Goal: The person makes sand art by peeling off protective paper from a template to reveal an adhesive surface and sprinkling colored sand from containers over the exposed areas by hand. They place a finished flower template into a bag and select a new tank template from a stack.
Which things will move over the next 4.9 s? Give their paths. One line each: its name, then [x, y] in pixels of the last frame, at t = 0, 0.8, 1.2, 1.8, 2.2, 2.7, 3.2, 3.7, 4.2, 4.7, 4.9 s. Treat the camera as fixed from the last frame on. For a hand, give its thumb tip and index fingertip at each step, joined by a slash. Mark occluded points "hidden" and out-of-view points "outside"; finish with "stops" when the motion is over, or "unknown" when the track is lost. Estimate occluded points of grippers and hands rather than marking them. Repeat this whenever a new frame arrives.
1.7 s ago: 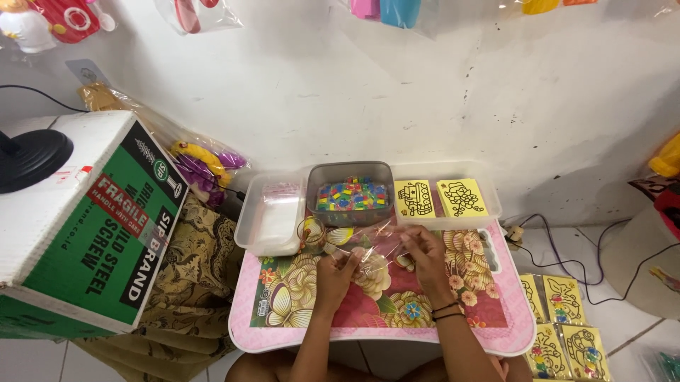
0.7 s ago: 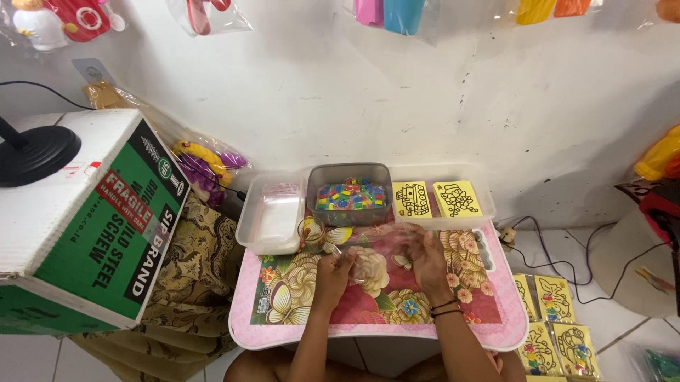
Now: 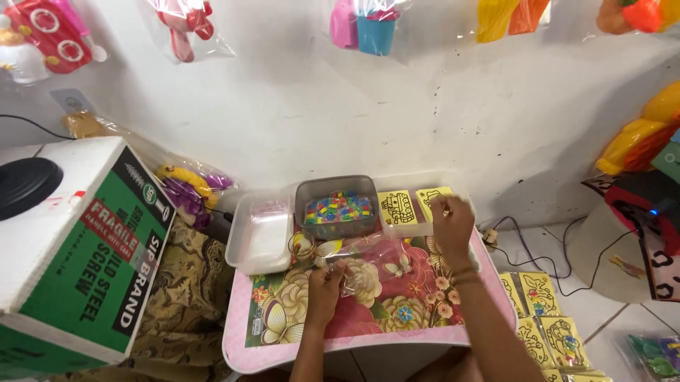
clear plastic bag: [367, 258] [367, 255] [367, 257] [366, 254] [362, 258] [365, 265] [366, 264] [367, 265] [365, 266] [370, 271] [376, 274]
yellow tank template card: [396, 208] [396, 208] [395, 204] [407, 192] [425, 237] [426, 237] [437, 234] [427, 242] [414, 248] [404, 259] [405, 265]
left hand: [343, 264]/[352, 278] [343, 260]/[352, 274] [344, 260]/[353, 275] [341, 260]/[350, 276] [340, 261]/[348, 274] [343, 265]/[348, 281] [344, 263]/[349, 282] [343, 263]/[352, 280] [346, 263]/[352, 285] [351, 269]/[356, 293] [355, 266]/[360, 291]
right hand: [432, 201]/[434, 203] [421, 209]/[424, 209] [408, 218]/[419, 213] [423, 192]/[423, 191] [448, 233]/[445, 229] [432, 258]/[453, 233] [436, 247]/[455, 237] [436, 249]/[451, 236] [426, 255]/[441, 235] [415, 255]/[427, 244] [405, 265]/[421, 247]

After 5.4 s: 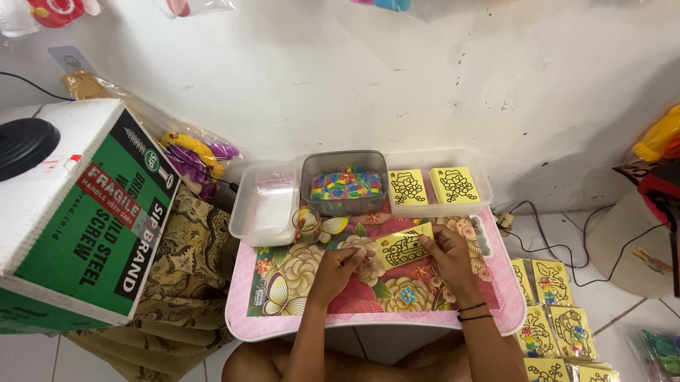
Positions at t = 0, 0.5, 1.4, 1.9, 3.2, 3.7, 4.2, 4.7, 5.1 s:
yellow tank template card: [405, 246] [386, 253] [380, 250] [376, 249] [368, 253] [364, 250] stops
left hand: [365, 250]/[374, 260] [364, 246]/[364, 271] [357, 247]/[360, 254] [356, 245]/[359, 234] [343, 247]/[349, 233] [336, 243]/[342, 231] [336, 242]/[341, 226] [344, 247]/[338, 223] [343, 247]/[337, 224]
right hand: [418, 237]/[419, 233] [421, 238]/[422, 221] [415, 248]/[423, 220] [418, 252]/[422, 219] [415, 255]/[417, 216] [420, 248]/[425, 216] [415, 251]/[418, 216] [419, 250]/[420, 216] [421, 249]/[424, 217]

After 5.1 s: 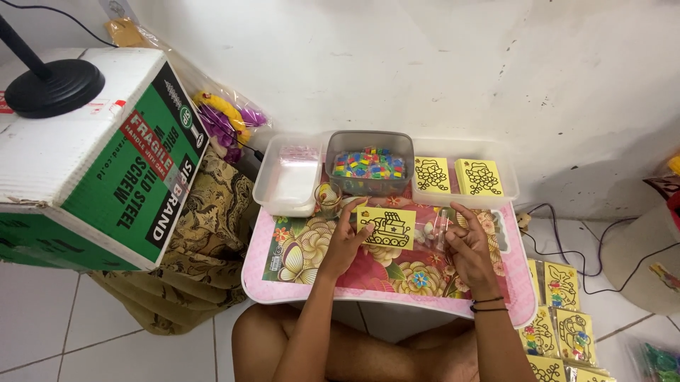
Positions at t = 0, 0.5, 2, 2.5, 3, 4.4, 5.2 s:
small pack of colored sand: hidden hidden hidden hidden hidden [432, 229] [407, 223]
left hand: [370, 224]/[366, 201] [373, 222]/[362, 191] [385, 230]/[372, 195] [382, 233]/[372, 192] [382, 233]/[372, 193] [387, 235]/[370, 196] [388, 248]/[374, 204]
right hand: [449, 236]/[455, 205] [447, 237]/[456, 205] [439, 173]/[441, 159] [391, 172]/[380, 158] [386, 167]/[385, 170] [442, 235]/[439, 225] [413, 229]/[417, 210]

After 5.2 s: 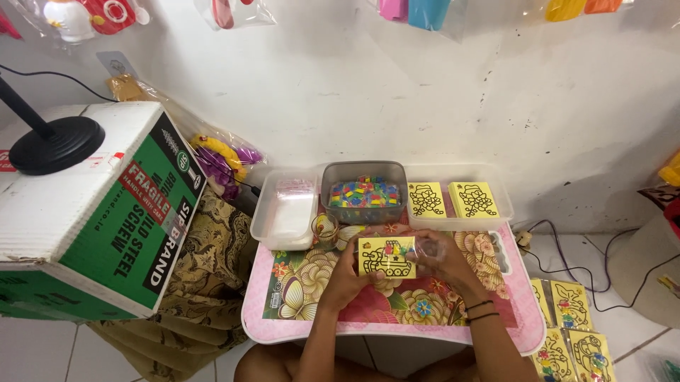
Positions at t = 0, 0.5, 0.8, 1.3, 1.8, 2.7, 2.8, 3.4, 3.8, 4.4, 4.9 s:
clear plastic bag: [399, 256] [402, 266] [403, 266] [406, 268] [404, 266] [407, 269] [407, 269] [392, 254] [374, 265] [400, 253] [388, 255]
yellow tank template card: [387, 258] [389, 267] [390, 268] [392, 268] [390, 266] [392, 269] [392, 269] [378, 255] [371, 265] [388, 253] [377, 257]
small pack of colored sand: [399, 250] [389, 257] [387, 257] [387, 257] [384, 252] [383, 254] [383, 255] [368, 243] hidden hidden hidden
left hand: [382, 277]/[366, 233] [376, 255]/[383, 250] [376, 256]/[383, 254] [374, 255]/[381, 263] [368, 252]/[378, 255] [369, 257]/[379, 262] [369, 257]/[378, 261] [355, 248]/[365, 249] [349, 251]/[360, 248] [353, 258]/[352, 239] [352, 251]/[365, 249]
right hand: [405, 257]/[408, 237] [400, 262]/[407, 260] [404, 260]/[401, 252] [399, 254]/[403, 254] [396, 252]/[404, 257] [398, 254]/[405, 254] [398, 255]/[404, 254] [459, 225]/[450, 232] [338, 237]/[334, 221] [319, 245]/[319, 240] [328, 231]/[327, 230]

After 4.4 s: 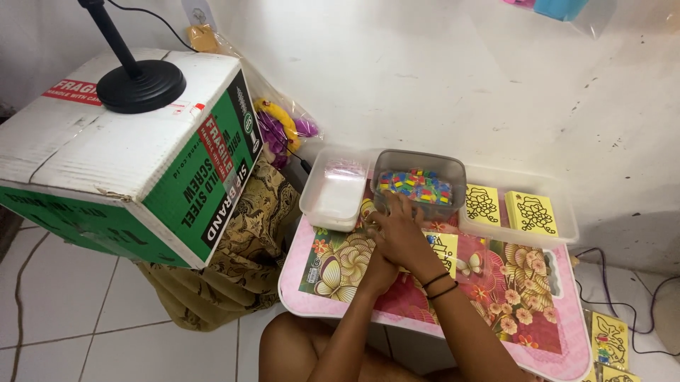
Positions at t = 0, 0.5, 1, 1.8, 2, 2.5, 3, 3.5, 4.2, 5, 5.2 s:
yellow tank template card: [438, 254] [426, 255] stops
left hand: [400, 251]/[402, 231] [401, 244]/[415, 244] [405, 242]/[414, 245] [404, 239]/[412, 243] [404, 238]/[412, 242] [407, 238]/[415, 243] stops
right hand: [371, 231]/[370, 225] [386, 219]/[385, 217] [509, 227]/[511, 227] [492, 266]/[496, 261] [492, 267]/[495, 265] [495, 267]/[498, 266] [491, 269]/[494, 265] [495, 274]/[499, 270] [499, 272]/[497, 263] [507, 268]/[511, 269] [507, 269]/[508, 271]

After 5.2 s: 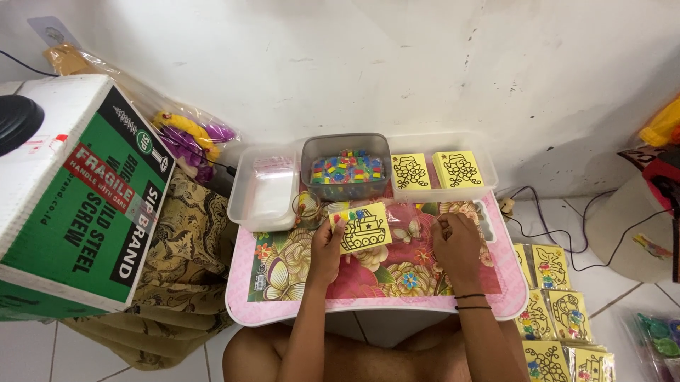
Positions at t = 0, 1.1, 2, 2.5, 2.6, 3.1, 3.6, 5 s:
clear plastic bag: [377, 226] [377, 227] [386, 240] [387, 245] [388, 247] [389, 245] [389, 241] [386, 237]
yellow tank template card: [360, 228] [360, 229] [372, 240] [373, 244] [375, 246] [375, 244] [377, 241] [374, 237]
small pack of colored sand: [350, 216] [351, 218] [365, 227] [367, 230] [368, 231] [370, 229] [371, 227] [367, 223]
left hand: [340, 221]/[350, 224] [339, 222]/[350, 225] [353, 227]/[361, 230] [353, 230]/[361, 231] [354, 230]/[362, 233] [358, 228]/[365, 232] [357, 226]/[363, 231] [351, 223]/[356, 222]
right hand: [435, 224]/[437, 225] [423, 230]/[420, 224] [417, 241]/[426, 229] [416, 250]/[428, 234] [415, 251]/[431, 237] [413, 253]/[427, 238] [411, 245]/[425, 237] [420, 240]/[429, 236]

